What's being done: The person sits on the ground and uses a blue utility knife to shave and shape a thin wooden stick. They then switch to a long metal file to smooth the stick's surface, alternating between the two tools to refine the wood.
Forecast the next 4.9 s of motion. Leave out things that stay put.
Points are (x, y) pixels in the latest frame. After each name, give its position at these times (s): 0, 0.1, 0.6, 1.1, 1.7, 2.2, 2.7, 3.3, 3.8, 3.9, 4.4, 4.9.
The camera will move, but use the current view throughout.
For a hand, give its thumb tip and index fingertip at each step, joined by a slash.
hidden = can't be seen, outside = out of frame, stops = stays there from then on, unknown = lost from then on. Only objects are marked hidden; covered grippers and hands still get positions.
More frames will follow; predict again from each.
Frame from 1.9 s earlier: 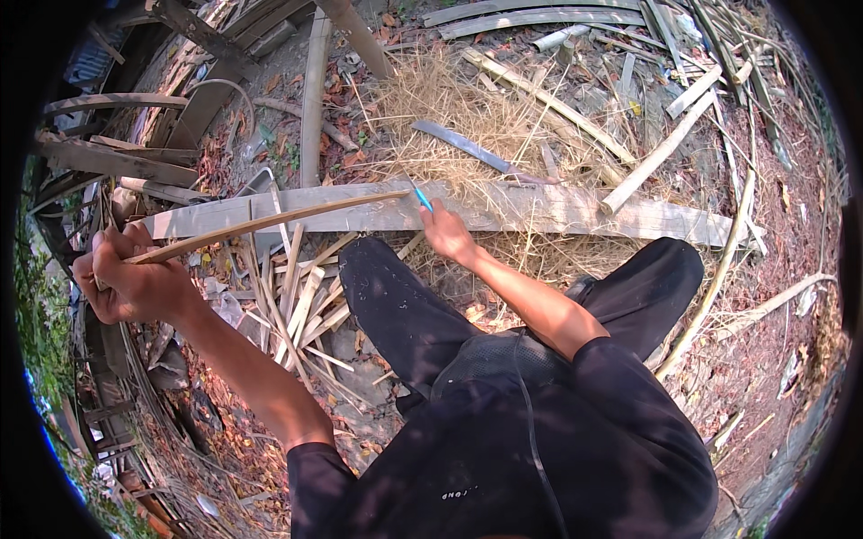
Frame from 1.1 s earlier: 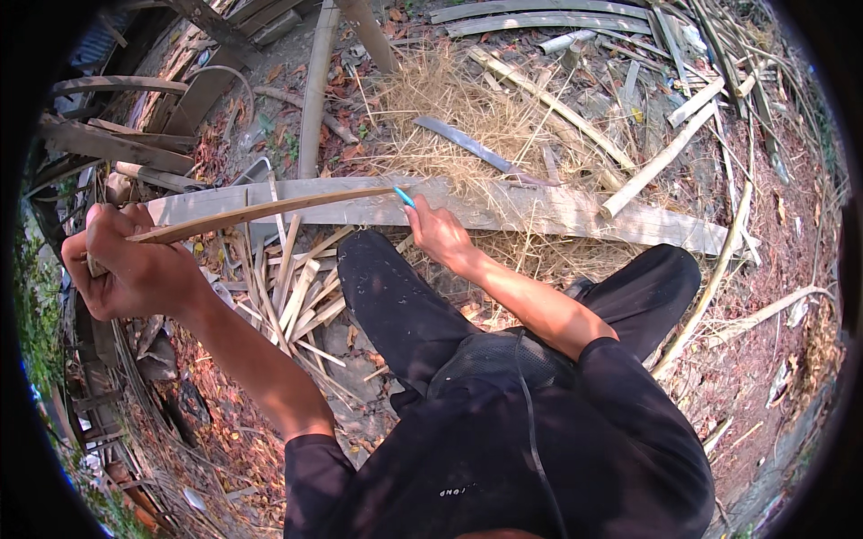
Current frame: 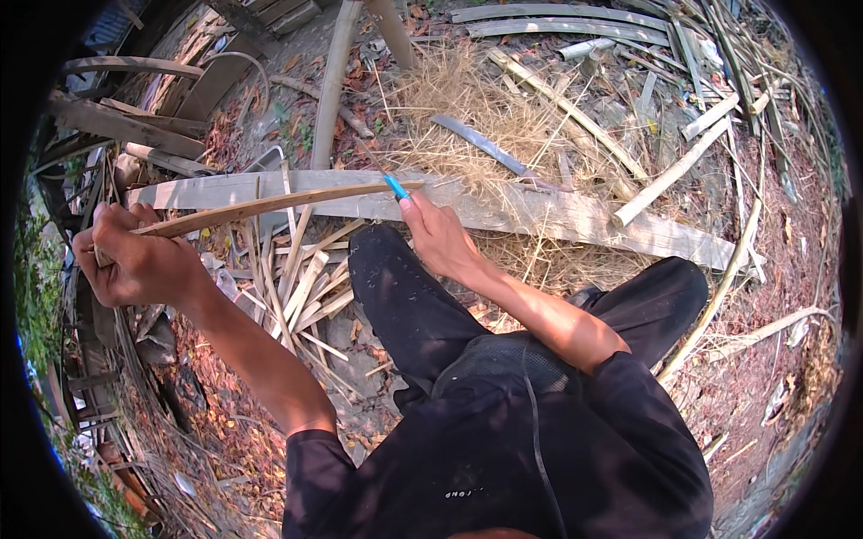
thin wooden stick: (270, 203) (279, 196) (281, 200) (283, 200) (287, 205) (295, 210) (297, 196) (306, 209) (307, 210) (308, 210) (297, 216) (296, 218)
blue utility knife: (398, 190) (388, 199) (405, 201) (410, 195) (400, 185) (431, 189) (438, 197) (449, 206) (448, 200) (450, 191) (433, 189) (404, 224)
left hand: (101, 209)/(115, 231) (109, 197)/(123, 223) (102, 193)/(121, 227) (105, 192)/(120, 214) (114, 199)/(134, 229) (111, 204)/(133, 254) (104, 190)/(124, 219) (109, 195)/(126, 232) (110, 214)/(130, 258) (110, 215)/(131, 262) (115, 216)/(137, 259) (126, 209)/(142, 247)
right hand: (404, 211)/(411, 210) (398, 216)/(408, 222) (413, 213)/(425, 217) (417, 208)/(430, 210) (410, 204)/(425, 212) (434, 200)/(443, 210) (439, 205)/(450, 210) (448, 210)/(461, 216) (449, 206)/(463, 219) (452, 198)/(457, 216) (436, 199)/(444, 204) (415, 234)/(431, 234)

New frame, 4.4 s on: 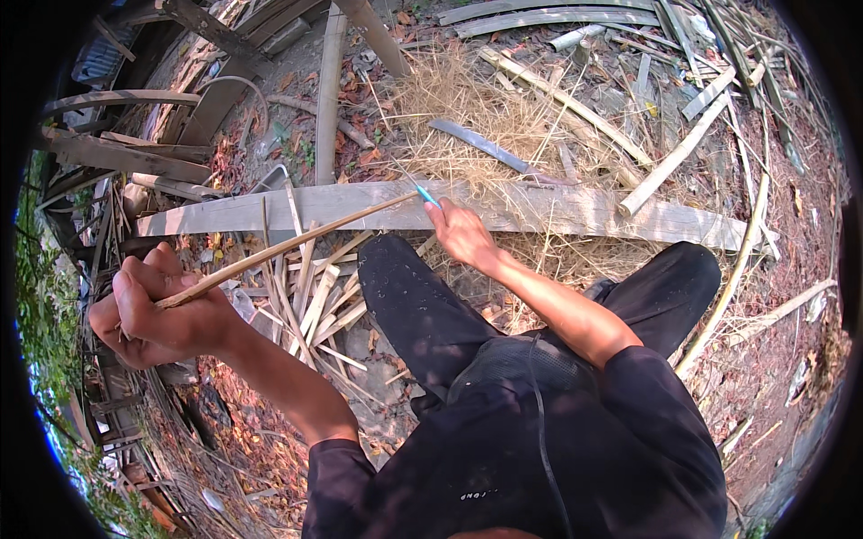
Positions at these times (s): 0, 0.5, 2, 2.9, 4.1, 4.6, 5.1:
thin wooden stick: (283, 247) (279, 250) (290, 249) (294, 244) (300, 269) stops
blue utility knife: (429, 198) (400, 237) (453, 212) (454, 209) (419, 238) (424, 230) (411, 236)
left hand: (116, 265)/(140, 302) (123, 260)/(142, 291) (121, 270)/(145, 307) (110, 272)/(140, 315) (150, 339)/(164, 340) (152, 338)/(168, 341) (144, 321)/(171, 338)
right hand: (432, 208)/(441, 212) (411, 247)/(428, 245) (458, 223)/(469, 229) (452, 219)/(464, 223) (420, 248)/(436, 243) (427, 242)/(441, 244) (410, 251)/(424, 245)

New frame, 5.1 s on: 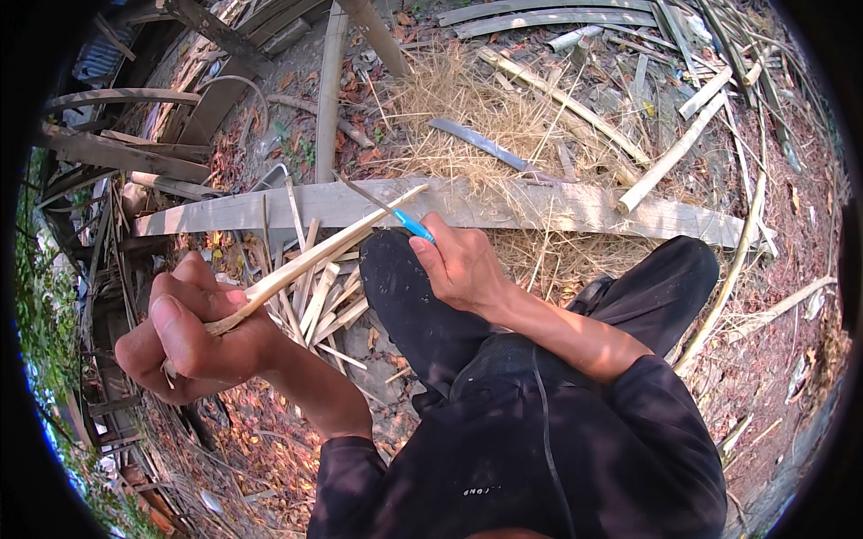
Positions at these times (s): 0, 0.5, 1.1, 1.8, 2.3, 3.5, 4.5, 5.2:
thin wooden stick: (313, 255) (321, 247) (294, 254) (313, 251) (312, 259) (286, 250) (300, 257) (312, 257)
blue utility knife: (415, 228) (440, 216) (410, 207) (445, 203) (433, 205) (449, 236) (412, 249) (422, 223)
left hand: (148, 295)/(174, 317) (149, 290)/(170, 317) (129, 285)/(157, 320) (134, 300)/(164, 324) (146, 338)/(158, 341) (130, 265)/(168, 304) (152, 272)/(183, 303) (167, 270)/(187, 279)
right hand: (415, 242)/(428, 237) (440, 222)/(453, 222) (411, 220)/(423, 221) (448, 213)/(461, 221) (435, 214)/(449, 223) (455, 244)/(479, 268) (415, 269)/(435, 258) (426, 253)/(442, 241)

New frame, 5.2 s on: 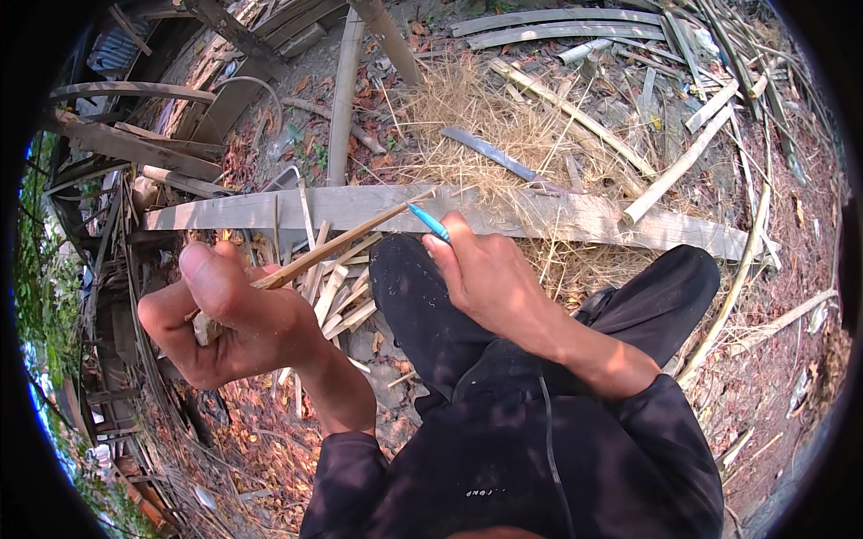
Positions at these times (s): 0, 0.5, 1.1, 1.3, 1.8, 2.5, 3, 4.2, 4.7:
thin wooden stick: (332, 245) (336, 238) (336, 237) (339, 244) (329, 236) (336, 249) (350, 238) (333, 235) (327, 231)
blue utility knife: (433, 225) (434, 234) (430, 231) (452, 219) (425, 219) (430, 216) (454, 213) (457, 207) (443, 189)
left hand: (193, 247)/(211, 258) (184, 244)/(210, 256) (176, 256)/(205, 256) (176, 266)/(204, 264) (164, 255)/(194, 267) (172, 267)/(209, 290) (167, 260)/(204, 304) (161, 257)/(191, 301) (145, 264)/(173, 289)
right hand: (436, 253)/(452, 243) (434, 244)/(450, 239) (441, 240)/(456, 235) (454, 227)/(469, 225) (428, 233)/(441, 227) (432, 229)/(444, 224) (453, 227)/(467, 222) (458, 210)/(471, 210) (443, 201)/(455, 205)

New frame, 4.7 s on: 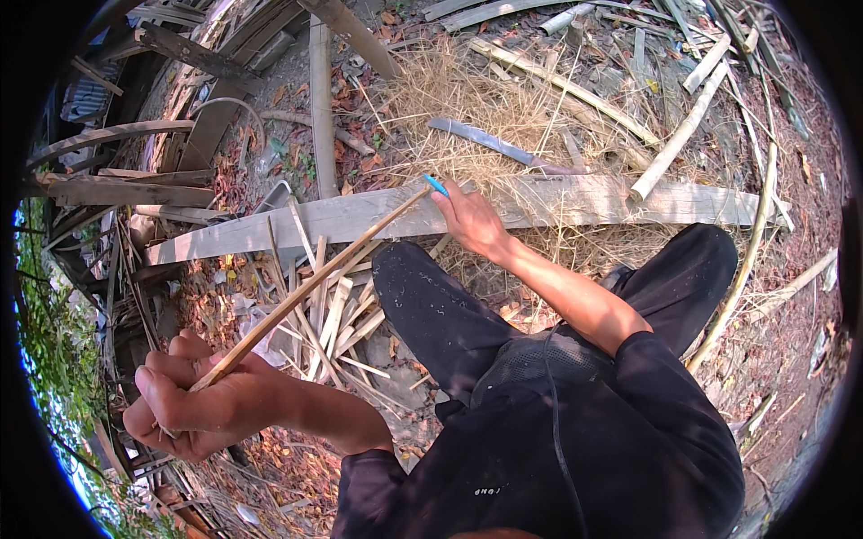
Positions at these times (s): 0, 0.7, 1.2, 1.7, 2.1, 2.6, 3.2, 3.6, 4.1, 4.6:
thin wooden stick: (306, 287) (312, 296) (317, 312) (313, 315) (336, 322) (319, 319) (313, 305) (311, 307) (313, 296) (305, 305)
blue utility knife: (438, 187) (438, 215) (396, 262) (411, 237) (462, 228) (410, 268) (421, 253) (414, 253) (456, 229) (376, 339)
left hand: (132, 369)/(165, 383) (155, 398)/(166, 391) (194, 419)/(193, 424) (179, 395)/(186, 402) (205, 414)/(202, 410) (196, 423)/(195, 416) (172, 395)/(182, 401) (173, 415)/(180, 417) (175, 411)/(180, 420) (181, 420)/(191, 410)
right hand: (440, 201)/(453, 202) (443, 232)/(452, 230) (402, 282)/(423, 271) (426, 254)/(446, 246) (466, 243)/(480, 242) (411, 284)/(432, 275) (421, 269)/(441, 262) (416, 266)/(435, 260) (456, 241)/(473, 241) (390, 360)/(416, 338)

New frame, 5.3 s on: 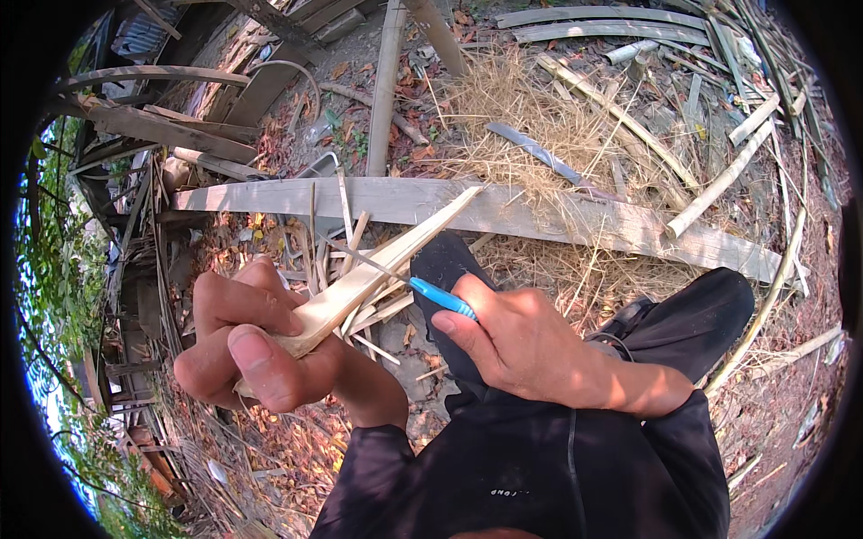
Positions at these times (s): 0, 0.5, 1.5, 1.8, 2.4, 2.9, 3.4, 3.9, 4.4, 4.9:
thin wooden stick: (371, 272) (377, 262) (381, 252) (374, 248) (358, 249) (344, 251) (350, 237) (345, 246) (335, 248) (398, 206)
blue utility knife: (444, 299) (548, 254) (500, 244) (435, 258) (459, 257) (464, 234) (476, 224) (468, 218) (468, 209) (487, 210)
left hand: (237, 325)/(233, 326) (221, 331)/(237, 353) (178, 324)/(226, 327) (165, 311)/(211, 328) (171, 320)/(197, 333) (164, 310)/(192, 327) (164, 276)/(184, 298) (165, 298)/(186, 313) (176, 242)/(191, 268) (243, 94)/(253, 163)
right hand: (443, 326)/(469, 309) (544, 256)/(560, 260) (498, 258)/(518, 258) (440, 275)/(466, 271) (463, 271)/(483, 267) (467, 245)/(487, 243) (476, 234)/(489, 234) (471, 235)/(487, 231) (473, 219)/(472, 233) (489, 227)/(502, 219)

